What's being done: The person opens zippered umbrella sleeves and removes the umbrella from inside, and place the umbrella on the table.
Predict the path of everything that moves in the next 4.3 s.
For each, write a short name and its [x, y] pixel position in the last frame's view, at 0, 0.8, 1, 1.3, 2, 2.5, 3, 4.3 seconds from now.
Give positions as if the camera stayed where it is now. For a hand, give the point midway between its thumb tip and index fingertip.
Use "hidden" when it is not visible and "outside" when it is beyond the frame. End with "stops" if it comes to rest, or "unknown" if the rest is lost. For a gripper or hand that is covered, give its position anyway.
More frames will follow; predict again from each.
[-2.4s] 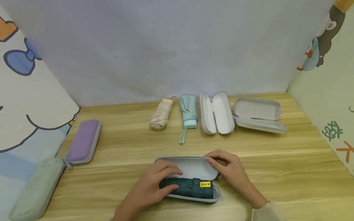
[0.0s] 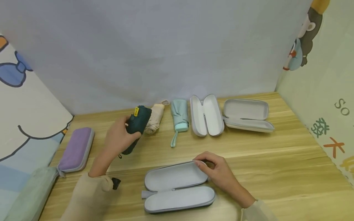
dark green folded umbrella: [136, 129] [126, 121] stops
purple zippered case with gray lining: [76, 150] [76, 150] [76, 150] [76, 150] [76, 150] [77, 150] [77, 150] [99, 182]
left hand: [136, 124] [130, 119] [131, 121] [129, 119] [108, 129] [91, 138] [88, 139] [111, 170]

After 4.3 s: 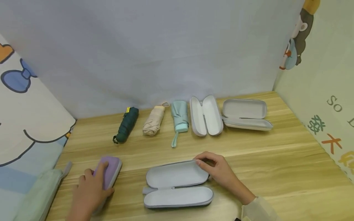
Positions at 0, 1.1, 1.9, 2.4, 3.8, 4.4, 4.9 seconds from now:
dark green zippered case with gray lining: [178, 185] [116, 138] [90, 134] [90, 131] stops
purple zippered case with gray lining: [102, 183] [130, 204] [176, 215] [183, 215] [169, 170] [168, 169] [175, 173]
left hand: [113, 171] [146, 196] [178, 199] [187, 204] [169, 166] [149, 164] [152, 163]
right hand: [192, 158] [145, 130] [109, 141] [111, 145] [201, 147] [191, 153] [185, 161]

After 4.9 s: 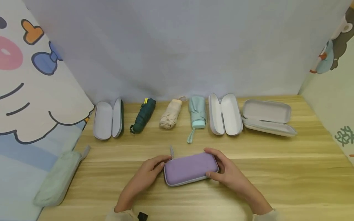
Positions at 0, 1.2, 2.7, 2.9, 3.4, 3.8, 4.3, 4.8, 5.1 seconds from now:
purple zippered case with gray lining: [191, 169] [191, 176] [198, 161] [198, 161] [198, 161] [198, 161] [197, 160] [197, 159] [196, 157]
left hand: [168, 157] [167, 167] [179, 173] [181, 174] [190, 176] [193, 175] [185, 162] stops
right hand: [201, 158] [196, 169] [203, 159] [202, 159] [202, 158] [203, 158] [204, 157] [211, 154] [208, 159]

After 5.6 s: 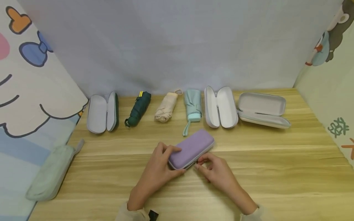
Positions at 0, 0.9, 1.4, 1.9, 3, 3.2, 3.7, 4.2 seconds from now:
purple zippered case with gray lining: [191, 150] [191, 150] [191, 152] [190, 153] [187, 155] [187, 156] [180, 159] [181, 165]
left hand: [180, 158] [183, 160] [183, 160] [181, 161] [172, 158] [176, 158] [171, 155] [168, 158]
right hand: [193, 162] [195, 163] [198, 162] [207, 155] [212, 152] [212, 154] [204, 159] [205, 156]

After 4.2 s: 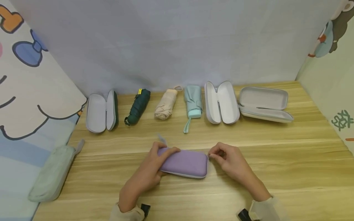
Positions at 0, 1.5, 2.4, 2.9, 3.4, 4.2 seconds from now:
purple zippered case with gray lining: [183, 163] [206, 190] [192, 164] [194, 162] stops
left hand: [170, 156] [192, 176] [175, 151] [169, 142] [191, 164] [190, 166]
right hand: [206, 153] [199, 157] [198, 154] [209, 143] stops

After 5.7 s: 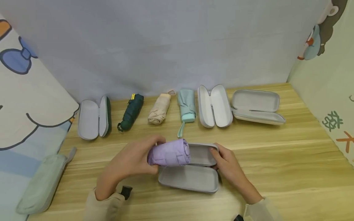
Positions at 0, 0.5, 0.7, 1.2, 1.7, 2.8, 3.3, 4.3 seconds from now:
purple zippered case with gray lining: [189, 168] [189, 167] [189, 167] [189, 167] [189, 168] [160, 151] [153, 151] [150, 152]
lavender folded umbrella: [163, 154] [129, 140] [119, 144] [119, 151] stops
pale mint zippered case: [42, 184] [42, 184] [42, 184] [42, 184] [42, 184] [47, 184] [55, 189] [117, 170]
left hand: [160, 152] [129, 140] [121, 140] [109, 137] [104, 140] [60, 172] [64, 178] [116, 167]
right hand: [204, 148] [205, 149] [205, 149] [205, 150] [204, 148] [173, 152] [165, 163] [177, 157]

